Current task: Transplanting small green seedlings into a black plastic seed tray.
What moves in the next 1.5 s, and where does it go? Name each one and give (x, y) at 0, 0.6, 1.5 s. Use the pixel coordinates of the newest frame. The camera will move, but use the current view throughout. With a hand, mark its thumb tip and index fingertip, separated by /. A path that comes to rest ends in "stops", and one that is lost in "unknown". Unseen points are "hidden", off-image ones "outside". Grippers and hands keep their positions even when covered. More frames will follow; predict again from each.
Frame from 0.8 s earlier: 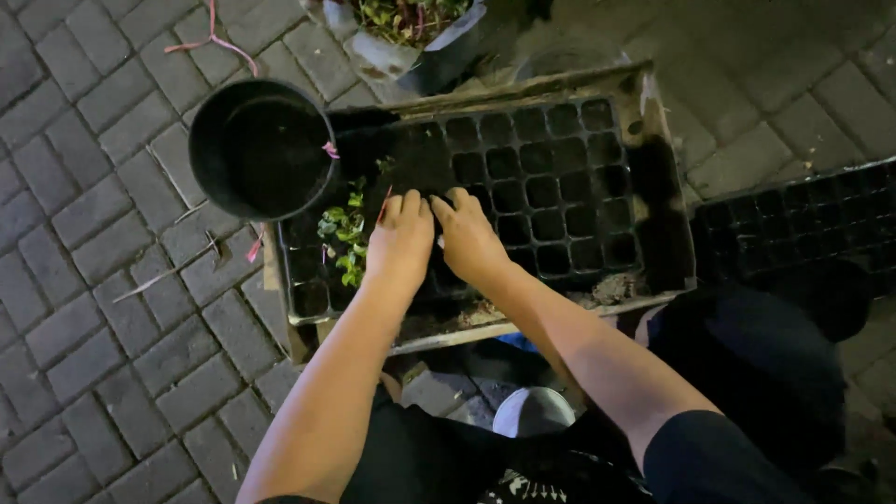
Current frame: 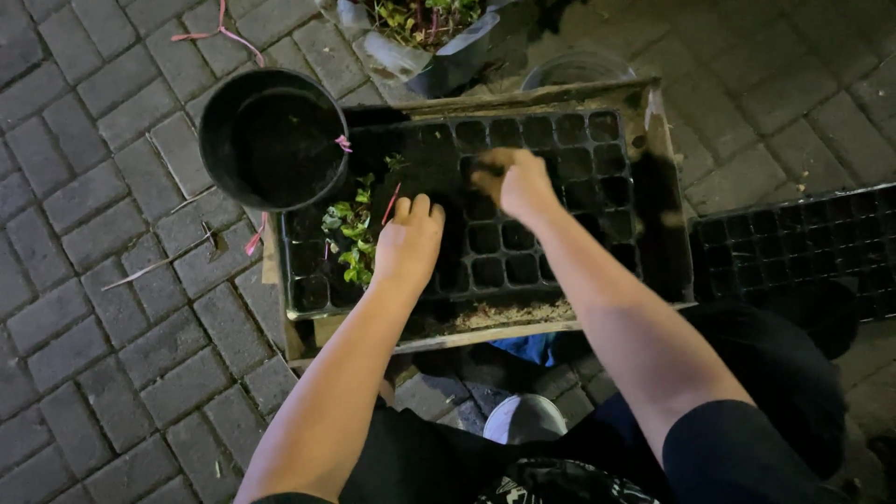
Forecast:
left hand: (428, 228)/(431, 223) (448, 211)/(450, 201) (449, 224)/(449, 206)
right hand: (471, 182)/(476, 164) (558, 192)/(554, 184) (519, 266)/(510, 249)

